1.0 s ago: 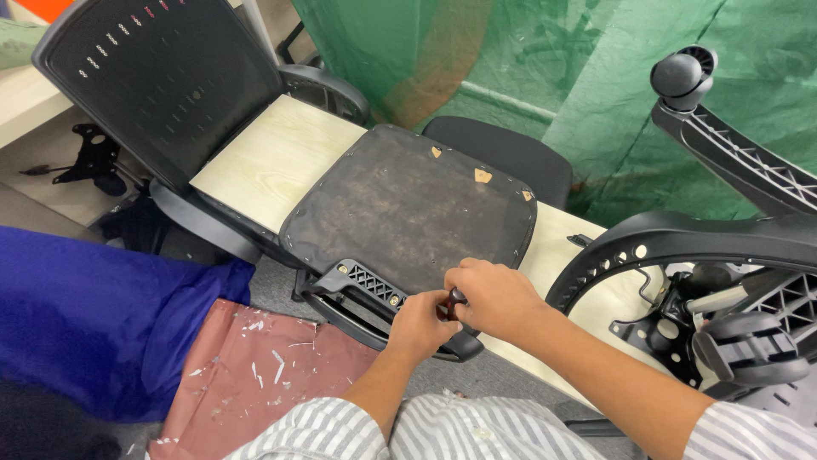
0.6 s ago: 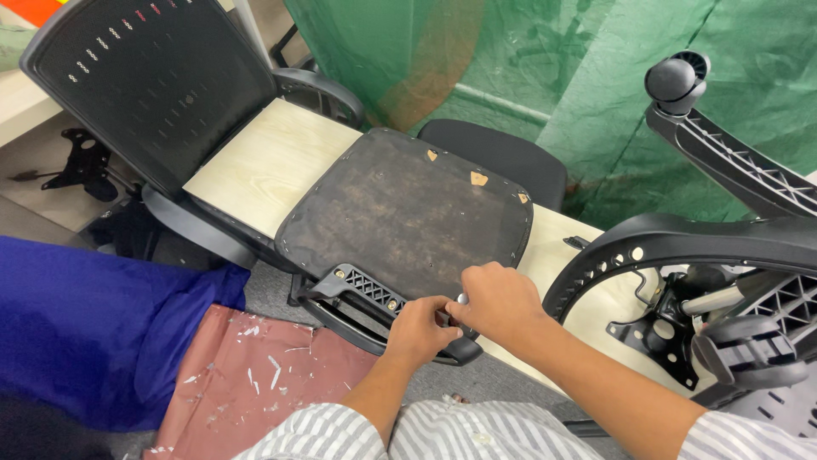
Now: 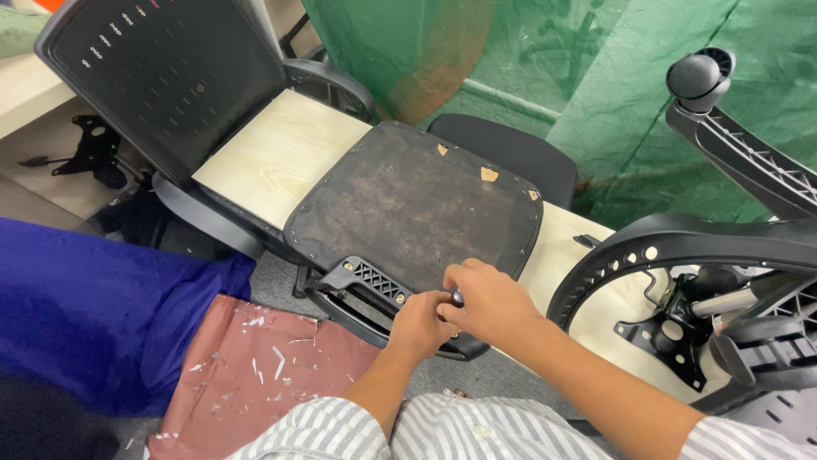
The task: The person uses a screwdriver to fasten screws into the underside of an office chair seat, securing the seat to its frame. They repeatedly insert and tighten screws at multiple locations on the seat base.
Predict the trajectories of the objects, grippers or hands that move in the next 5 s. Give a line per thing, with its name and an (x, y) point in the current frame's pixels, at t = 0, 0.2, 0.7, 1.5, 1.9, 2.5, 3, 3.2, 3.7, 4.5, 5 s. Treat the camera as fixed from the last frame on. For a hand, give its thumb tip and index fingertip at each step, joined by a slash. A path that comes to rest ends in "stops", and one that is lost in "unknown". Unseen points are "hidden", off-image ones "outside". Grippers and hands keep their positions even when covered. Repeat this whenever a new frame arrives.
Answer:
left hand: (456, 326)/(453, 307) (458, 323)/(450, 310) (461, 323)/(454, 307) (452, 323)/(446, 315) (455, 329)/(447, 312) (454, 324)/(447, 320) (458, 331)/(449, 324) (458, 331)/(450, 318) (454, 328)/(442, 317) (465, 331)/(458, 324) (460, 329)/(455, 325)
right hand: (444, 309)/(454, 292) (461, 316)/(451, 302) (451, 313)/(470, 298) (454, 317)/(447, 303) (448, 313)/(459, 293) (443, 314)/(457, 297) (448, 316)/(469, 304) (445, 316)/(472, 305) (456, 317)/(445, 306) (448, 308)/(468, 297) (443, 307)/(465, 296)

